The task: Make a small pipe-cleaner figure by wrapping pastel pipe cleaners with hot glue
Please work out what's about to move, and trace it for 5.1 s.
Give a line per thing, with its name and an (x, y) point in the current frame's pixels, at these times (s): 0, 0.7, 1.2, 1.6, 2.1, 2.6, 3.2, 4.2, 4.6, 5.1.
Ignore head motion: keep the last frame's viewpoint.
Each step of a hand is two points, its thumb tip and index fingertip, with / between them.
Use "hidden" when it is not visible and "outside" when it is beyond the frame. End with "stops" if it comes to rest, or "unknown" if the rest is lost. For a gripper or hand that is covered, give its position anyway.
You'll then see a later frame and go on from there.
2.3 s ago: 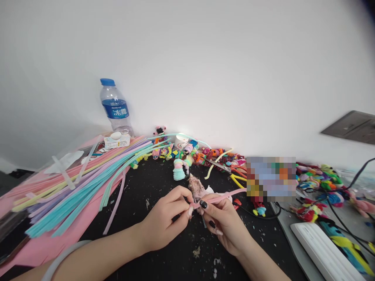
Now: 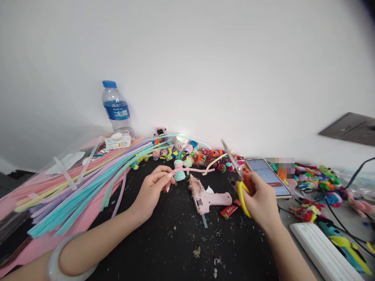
yellow and red handled scissors: (241, 177) (209, 203) (207, 203) (207, 203) (207, 204) (211, 201) (237, 171) stops
pink pipe cleaner: (193, 170) (194, 165) (201, 175) (202, 175) (201, 175) (192, 176) stops
small pink pipe-cleaner coil: (172, 173) (173, 174) (177, 182) (178, 182) (178, 182) (179, 181) (191, 200) (194, 204) stops
left hand: (172, 174)/(175, 185) (172, 176)/(176, 188) (178, 183)/(181, 196) (179, 184)/(182, 197) (179, 184)/(183, 197) (179, 183)/(181, 197) (189, 200)/(189, 216) (190, 205)/(189, 216) stops
right hand: (237, 185)/(241, 184) (213, 211)/(219, 210) (209, 211)/(218, 213) (208, 211)/(218, 214) (211, 212)/(218, 215) (212, 204)/(219, 212) (242, 178)/(242, 170) (203, 209)/(193, 204) (201, 209)/(192, 208) (200, 210)/(193, 212)

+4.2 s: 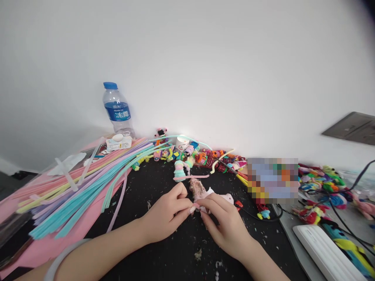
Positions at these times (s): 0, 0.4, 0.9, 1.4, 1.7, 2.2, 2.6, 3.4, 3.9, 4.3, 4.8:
small pink pipe-cleaner coil: (195, 206) (195, 206) (194, 206) (212, 193) (210, 193) (203, 200) (195, 207) (194, 206) (201, 200) (197, 206) (196, 210)
left hand: (191, 206)/(190, 218) (190, 206)/(187, 218) (190, 208)/(188, 220) (187, 196)/(184, 196) (176, 182)/(177, 178) (189, 198)/(191, 198) (190, 208)/(193, 213) (189, 209)/(188, 219) (189, 205)/(196, 200) (191, 205)/(197, 206) (191, 206)/(193, 215)
right hand: (204, 211)/(194, 206) (202, 211)/(193, 209) (201, 212)/(194, 214) (216, 196)/(210, 199) (214, 197)/(208, 201) (209, 204)/(200, 206) (202, 212)/(193, 212) (199, 212)/(194, 219) (206, 204)/(204, 212) (202, 210)/(204, 220) (203, 208)/(201, 219)

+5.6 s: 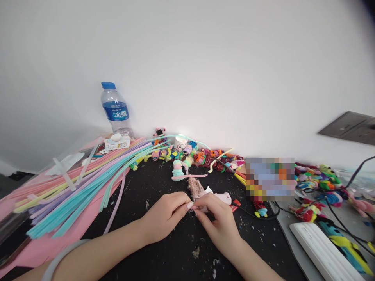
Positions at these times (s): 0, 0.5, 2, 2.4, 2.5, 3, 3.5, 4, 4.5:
mint and pink pipe-cleaner figure: (178, 170) (178, 170) (183, 174) (183, 175) (183, 175) (184, 175) (184, 175) (178, 171) (174, 172)
small pink pipe-cleaner coil: (193, 207) (199, 196) (189, 168) (189, 169) (189, 169) (190, 166) (189, 169) (184, 187) (186, 175)
left hand: (190, 204)/(187, 216) (165, 165)/(164, 159) (182, 178)/(186, 165) (182, 178)/(186, 168) (182, 179)/(186, 168) (182, 179)/(186, 168) (182, 179)/(186, 166) (178, 171)/(175, 161) (173, 168)/(179, 171)
right hand: (197, 209)/(194, 210) (204, 199)/(199, 197) (192, 167)/(186, 168) (191, 168)/(185, 169) (191, 167)/(185, 169) (193, 165)/(189, 168) (192, 167)/(187, 168) (187, 188)/(184, 189) (194, 175)/(186, 176)

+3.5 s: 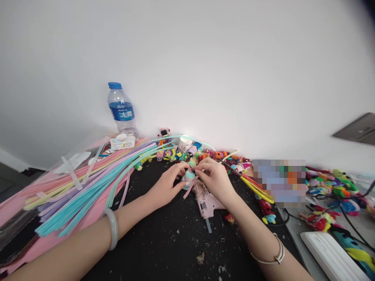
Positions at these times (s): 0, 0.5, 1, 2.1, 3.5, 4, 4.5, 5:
pink hot glue gun: (207, 203) (207, 203) (207, 203) (207, 203) (227, 178) (226, 170) stops
mint and pink pipe-cleaner figure: (189, 177) (183, 173) (179, 174) (181, 174) (187, 177) (191, 182) stops
pink pipe cleaner: (192, 185) (192, 185) (192, 185) (194, 180) (198, 170) stops
small pink pipe-cleaner coil: (194, 171) (189, 189) (191, 178) (186, 175) (193, 188) (196, 198) stops
left hand: (187, 181)/(191, 168) (183, 173)/(180, 162) (178, 170)/(184, 173) (183, 174)/(186, 178) (189, 186)/(193, 191) (191, 195)/(197, 201) stops
right hand: (197, 169)/(192, 170) (192, 191)/(188, 191) (200, 178)/(191, 178) (210, 177)/(201, 173) (236, 192)/(226, 187) (222, 183)/(227, 180) (222, 184)/(226, 184) (221, 184)/(226, 187)

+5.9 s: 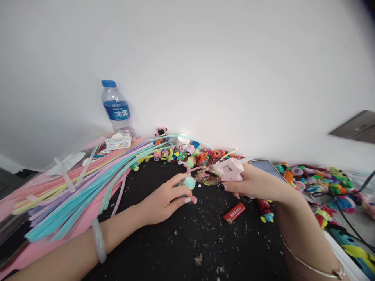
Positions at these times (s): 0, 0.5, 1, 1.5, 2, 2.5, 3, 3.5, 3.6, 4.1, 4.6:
pink hot glue gun: (224, 171) (217, 187) (210, 202) stops
mint and pink pipe-cleaner figure: (189, 183) (183, 174) (182, 173) (184, 175) (189, 182) (189, 182) (189, 182) (190, 183) stops
small pink pipe-cleaner coil: (194, 200) (189, 187) (188, 184) (190, 185) (191, 175) (191, 176) (191, 176) (191, 176) (191, 176) (192, 179) (190, 179)
left hand: (188, 197)/(194, 203) (185, 185)/(190, 189) (185, 182)/(188, 186) (186, 186)/(189, 190) (189, 197)/(191, 201) (189, 197)/(192, 201) (189, 198)/(192, 201) (189, 198)/(192, 202) (190, 198)/(192, 202) (187, 197)/(196, 200) (187, 197)/(197, 199)
right hand: (223, 186)/(225, 187) (232, 195)/(225, 190) (202, 184)/(198, 180) (195, 182)/(194, 188) (199, 174)/(197, 180) (199, 174)/(194, 179) (199, 175)/(192, 177) (198, 176)/(192, 175) (198, 177)/(191, 178) (197, 178)/(195, 185) (196, 179)/(193, 187)

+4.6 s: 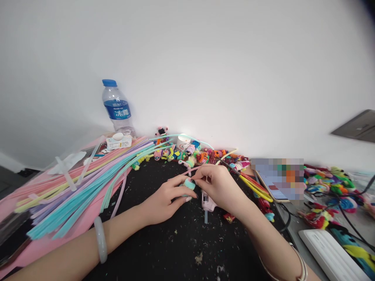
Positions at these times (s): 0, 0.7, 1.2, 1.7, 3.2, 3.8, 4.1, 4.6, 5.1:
small pink pipe-cleaner coil: (190, 179) (191, 177) (191, 179) hidden (186, 167) (186, 173) (188, 171) stops
left hand: (188, 197)/(198, 199) (187, 196)/(197, 198) (187, 197)/(197, 199) (188, 196)/(197, 198) (185, 186)/(183, 166) (186, 184)/(186, 165) (188, 184)/(189, 167) (187, 181)/(192, 175) (177, 178)/(181, 170)
right hand: (196, 179)/(193, 186) (197, 177)/(190, 179) (196, 178)/(191, 184) (194, 178)/(192, 186) (235, 146)/(232, 161) (224, 153)/(224, 168) (220, 162)/(221, 175) (232, 186)/(230, 193) (238, 186)/(235, 193)

